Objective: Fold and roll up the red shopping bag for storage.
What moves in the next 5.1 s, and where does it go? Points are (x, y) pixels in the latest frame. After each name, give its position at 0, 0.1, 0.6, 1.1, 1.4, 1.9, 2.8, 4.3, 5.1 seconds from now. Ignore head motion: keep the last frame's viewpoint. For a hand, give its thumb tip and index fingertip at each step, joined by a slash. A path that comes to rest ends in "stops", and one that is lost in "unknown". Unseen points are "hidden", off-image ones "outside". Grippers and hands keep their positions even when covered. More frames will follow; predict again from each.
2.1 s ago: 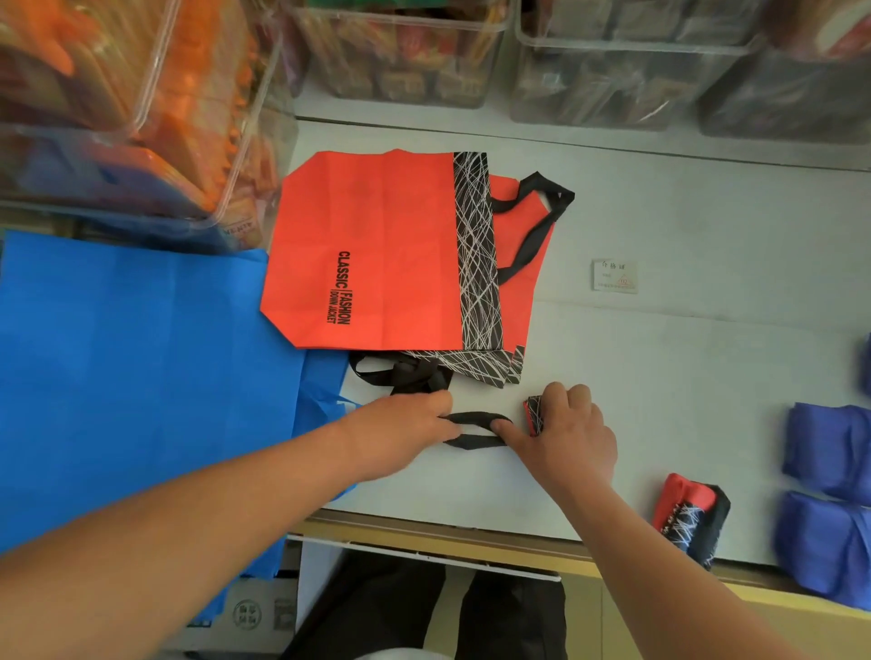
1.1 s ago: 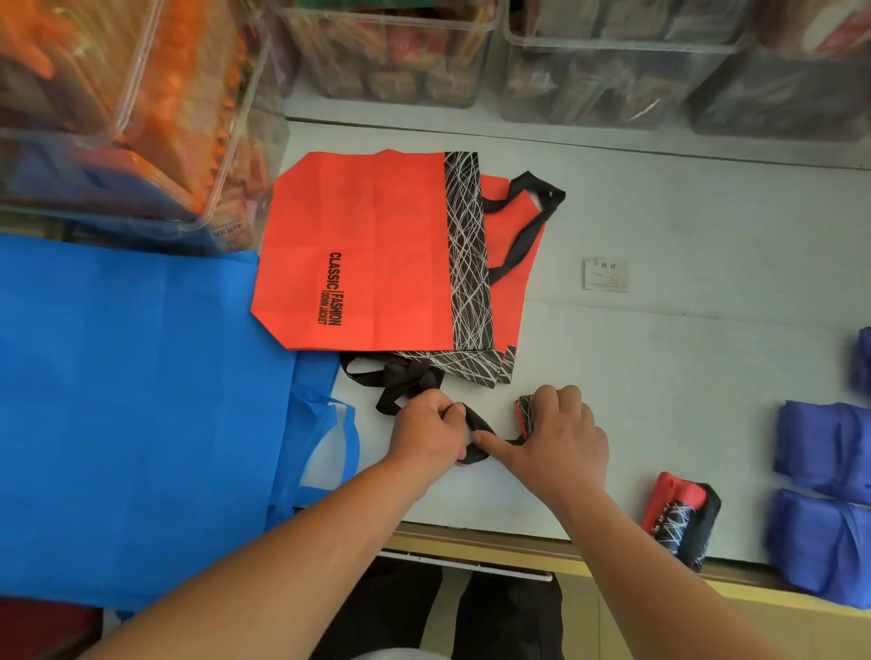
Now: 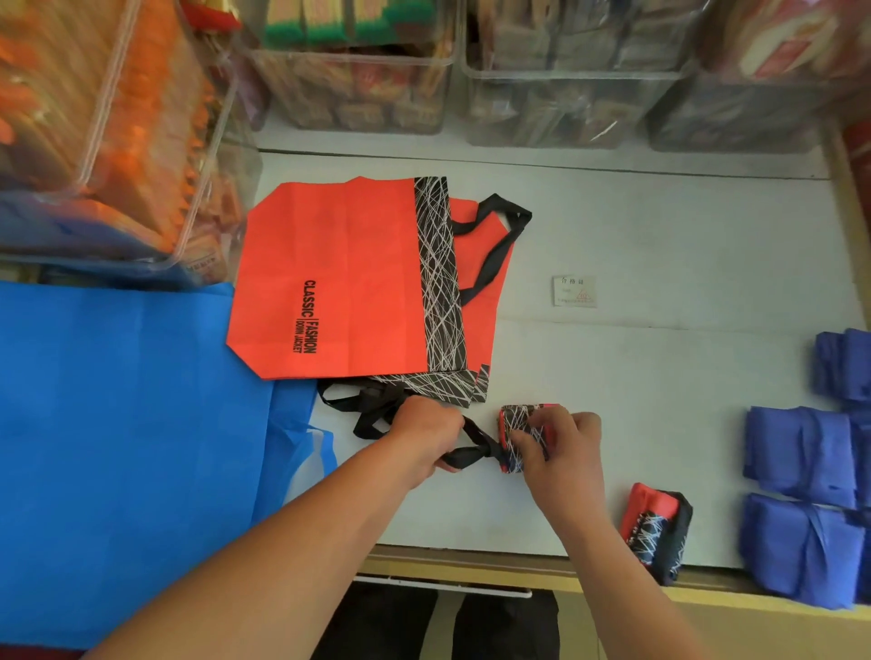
red shopping bag with black handles: (527, 435) (530, 435) (528, 438) (606, 439) (725, 477) (703, 449) (851, 417) (676, 448) (638, 427)
left hand: (447, 430)/(452, 427) (447, 430)/(449, 427) (470, 425)/(472, 429) (626, 409)/(603, 424) (690, 446)/(675, 441) (676, 449)/(646, 428) (796, 380)/(829, 356) (577, 430)/(554, 413) (317, 365)/(324, 357)
right hand: (514, 435)/(530, 423) (518, 434)/(554, 416) (521, 448)/(526, 429) (586, 454)/(593, 433) (680, 507)/(725, 483) (689, 456)/(701, 431) (830, 383)/(839, 372) (657, 450)/(673, 402) (400, 363)/(414, 341)

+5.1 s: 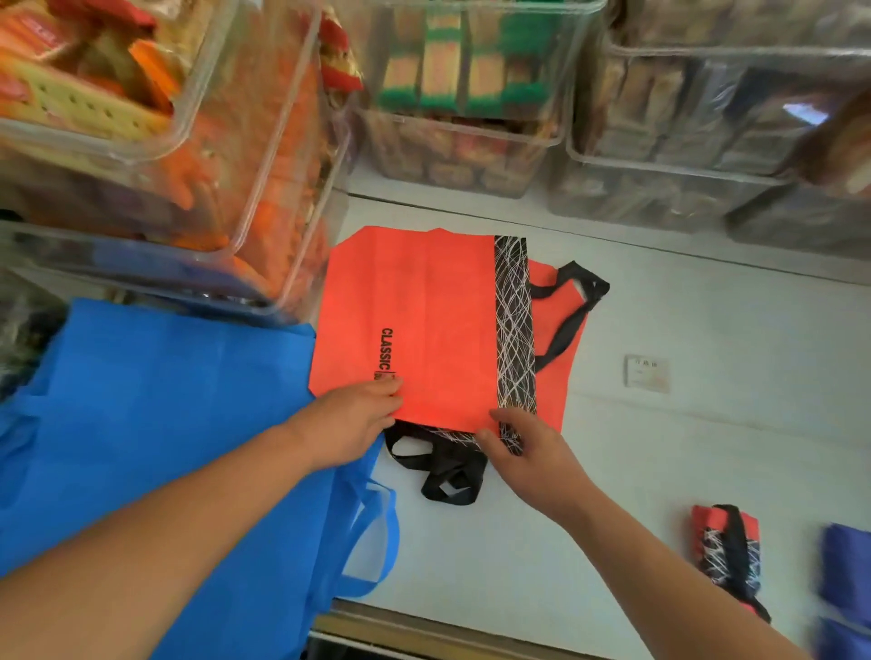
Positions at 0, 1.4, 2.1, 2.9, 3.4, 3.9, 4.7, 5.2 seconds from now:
red shopping bag with black handles: (425, 331) (523, 416) (507, 397) (508, 370) (512, 362) (525, 357) (552, 502) (574, 468)
left hand: (386, 417)/(390, 407) (437, 491)/(442, 469) (437, 376)/(422, 332) (463, 349)/(439, 365) (456, 350)/(441, 323) (491, 350)/(456, 355) (500, 627)/(523, 547) (558, 485)/(542, 494)
right hand: (479, 433)/(489, 407) (537, 550)/(530, 489) (595, 377)/(610, 393) (560, 402)/(555, 386) (569, 352)/(588, 353) (590, 337)/(602, 312) (550, 538)/(538, 477) (571, 539)/(543, 480)

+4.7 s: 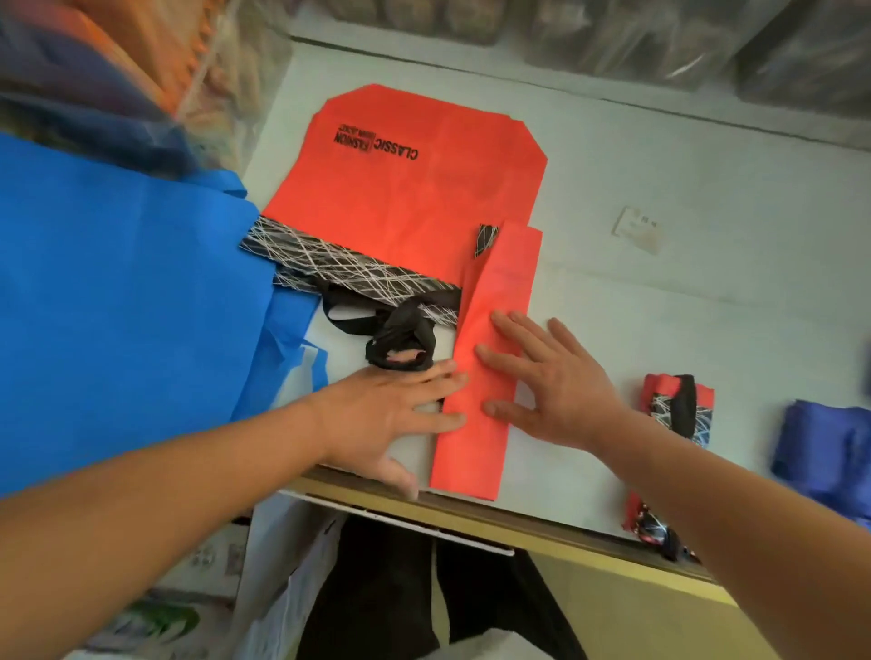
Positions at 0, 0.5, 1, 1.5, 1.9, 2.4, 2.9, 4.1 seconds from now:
red shopping bag with black handles: (487, 359) (502, 309) (508, 287) (501, 294) (505, 316) (505, 308) (505, 308) (665, 392)
left hand: (425, 480)/(460, 413) (478, 317)/(467, 337) (488, 248)/(478, 285) (485, 323)/(496, 285) (485, 353)/(492, 314) (503, 286)/(483, 268) (487, 326)/(490, 267) (476, 436)/(506, 417)
right hand: (488, 403)/(483, 347) (505, 397)/(482, 341) (502, 286)/(526, 260) (508, 239)/(519, 224) (524, 268)/(519, 265) (527, 283)/(522, 300) (531, 287)/(531, 304) (644, 319)/(636, 330)

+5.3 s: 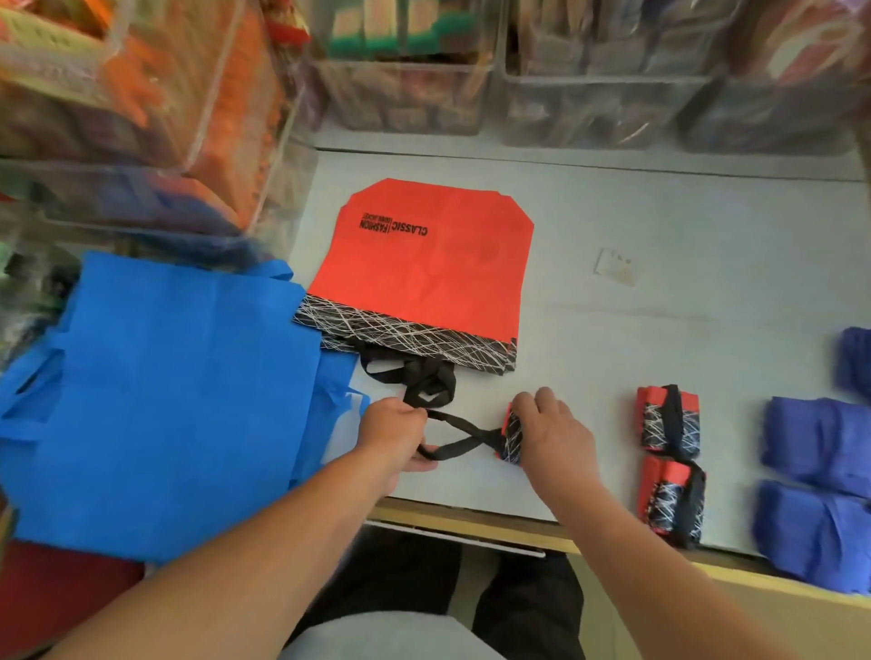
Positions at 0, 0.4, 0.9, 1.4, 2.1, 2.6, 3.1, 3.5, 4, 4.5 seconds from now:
red shopping bag with black handles: (517, 434) (512, 426) (504, 425) (506, 425) (507, 419) (504, 431) (503, 431) (503, 436) (526, 451) (516, 455)
left hand: (422, 414)/(424, 415) (420, 418)/(426, 407) (423, 448)/(416, 437) (427, 384)/(423, 395) (420, 457)/(430, 438) (440, 383)/(436, 395) (449, 415)/(449, 424) (454, 407)/(454, 429) (458, 402)/(457, 425) (509, 393)/(503, 412)
right hand: (541, 447)/(529, 416) (472, 425)/(517, 423) (477, 418)/(511, 424) (469, 419)/(509, 426) (471, 415)/(512, 424) (480, 411)/(508, 427) (476, 428)/(507, 430) (489, 424)/(506, 430) (503, 437)/(546, 443) (521, 458)/(506, 431)

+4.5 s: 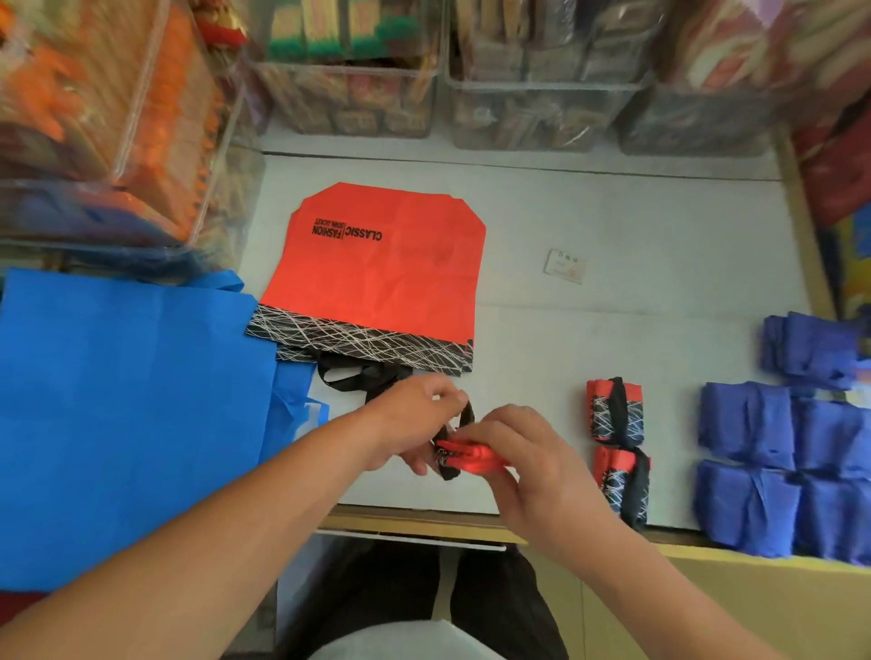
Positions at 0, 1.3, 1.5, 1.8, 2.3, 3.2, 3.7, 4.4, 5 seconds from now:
red shopping bag with black handles: (471, 456) (571, 416) (570, 417) (561, 437) (568, 428) (542, 421) (550, 456) (572, 486) (572, 486)
left hand: (463, 396)/(458, 414) (569, 409)/(555, 425) (564, 416)/(552, 421) (546, 428)/(543, 426) (552, 441)/(538, 401) (543, 413)/(536, 405) (556, 452)/(538, 428) (399, 367)/(385, 347) (352, 358)/(346, 359)
right hand: (475, 459)/(459, 434) (583, 440)/(586, 426) (584, 442)/(577, 425) (583, 463)/(567, 450) (579, 436)/(587, 406) (635, 413)/(631, 388) (614, 442)/(615, 401) (471, 376)/(469, 366) (432, 374)/(431, 352)

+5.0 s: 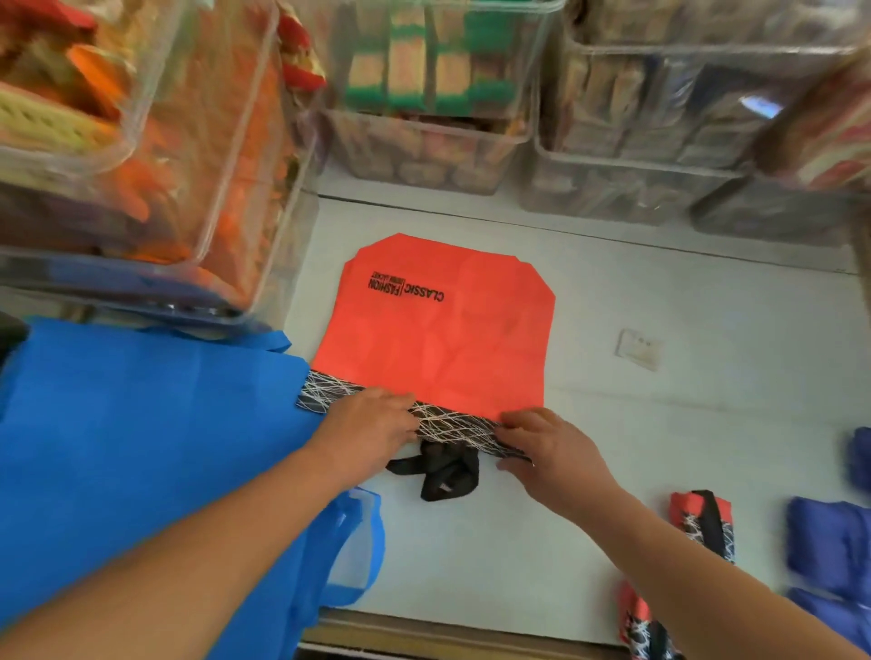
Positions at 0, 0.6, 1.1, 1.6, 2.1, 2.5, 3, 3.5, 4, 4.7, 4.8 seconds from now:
red shopping bag with black handles: (435, 340) (524, 388) (477, 355) (512, 392) (531, 422) (507, 420) (490, 395) (479, 396) stops
left hand: (410, 440)/(401, 439) (545, 496)/(551, 495) (479, 466)/(464, 434) (530, 546)/(503, 484) (469, 543)/(476, 534) (401, 414)/(403, 429) (443, 416)/(452, 376) (446, 452)/(452, 413) (431, 452)/(430, 442) (418, 401)/(409, 374) (423, 394)/(410, 369)
right hand: (500, 467)/(498, 440) (580, 479)/(572, 490) (549, 449)/(549, 431) (555, 472)/(550, 441) (555, 564)/(549, 495) (620, 442)/(611, 440) (563, 375)/(586, 364) (509, 394)/(515, 348) (518, 477)/(502, 398) (538, 360)/(552, 364) (541, 357)/(555, 362)

